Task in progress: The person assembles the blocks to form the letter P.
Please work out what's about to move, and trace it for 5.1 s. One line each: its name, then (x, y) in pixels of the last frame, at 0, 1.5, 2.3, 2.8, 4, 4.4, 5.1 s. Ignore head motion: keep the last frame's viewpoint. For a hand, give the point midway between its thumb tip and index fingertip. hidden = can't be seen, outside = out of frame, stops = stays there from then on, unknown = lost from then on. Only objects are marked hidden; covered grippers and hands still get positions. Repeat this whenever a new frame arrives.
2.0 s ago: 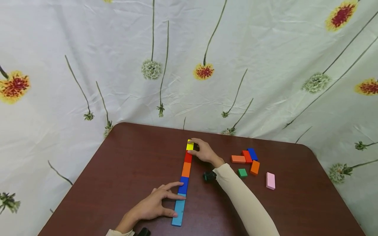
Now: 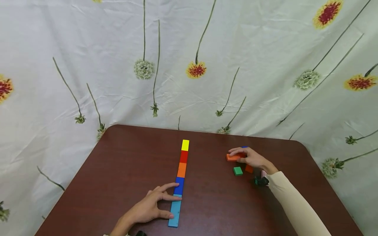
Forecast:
salmon-orange rectangular block: (233, 157) (232, 157) (219, 148) (204, 143) (198, 143) stops
right hand: (225, 158) (221, 156) (209, 147) (194, 142) stops

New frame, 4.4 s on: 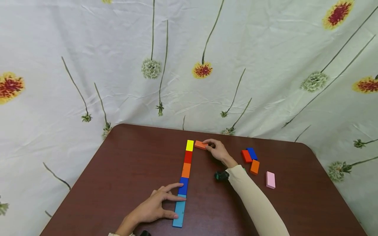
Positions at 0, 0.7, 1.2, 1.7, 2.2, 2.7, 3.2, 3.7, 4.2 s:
red rectangular block: (247, 156) (247, 156) (247, 156) (247, 156) (247, 156) (247, 156) (247, 156) (236, 150) (222, 151)
right hand: (196, 145) (196, 144) (196, 144) (200, 143) (218, 144) (233, 152) (236, 155) (226, 150) (213, 151)

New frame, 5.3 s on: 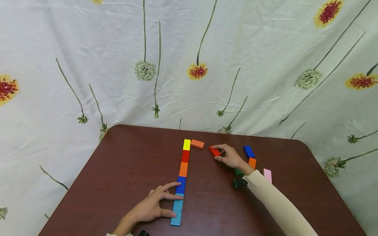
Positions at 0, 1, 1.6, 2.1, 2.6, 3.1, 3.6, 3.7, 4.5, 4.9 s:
red rectangular block: (215, 151) (210, 150) stops
right hand: (205, 152) (203, 150) (203, 150) (198, 146) (195, 146) (199, 144) (202, 146) (203, 146) (213, 142) (229, 146)

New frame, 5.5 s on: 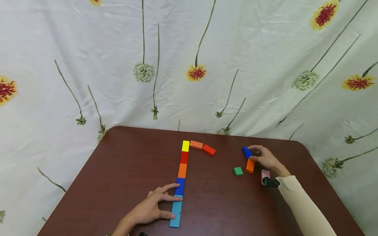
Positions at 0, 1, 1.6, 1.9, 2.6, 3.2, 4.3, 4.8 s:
dark blue rectangular block: (247, 152) (245, 152) (237, 152) (230, 156) (220, 162) stops
right hand: (240, 153) (235, 152) (227, 152) (220, 157) (211, 162) (212, 162) (210, 161) (206, 152)

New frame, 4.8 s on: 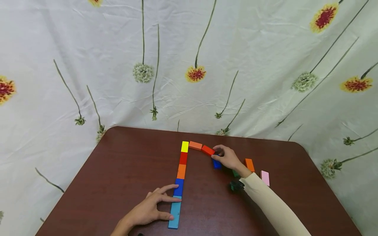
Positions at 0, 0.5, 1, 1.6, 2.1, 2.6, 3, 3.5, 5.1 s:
bright orange rectangular block: (249, 165) (249, 165) (249, 165) (249, 165) (249, 165) (249, 165) (249, 165) (249, 164) (233, 166)
right hand: (205, 153) (204, 152) (206, 152) (208, 155) (208, 155) (218, 156) (233, 160) (239, 164) (222, 167)

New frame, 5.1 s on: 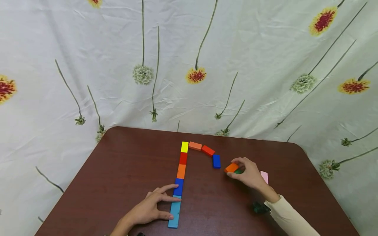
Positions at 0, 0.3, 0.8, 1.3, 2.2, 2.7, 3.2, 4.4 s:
bright orange rectangular block: (232, 168) (219, 175) (215, 176) (214, 177) (213, 172) stops
right hand: (222, 168) (209, 176) (205, 176) (205, 180) (201, 174) (205, 173) (234, 171) (254, 179)

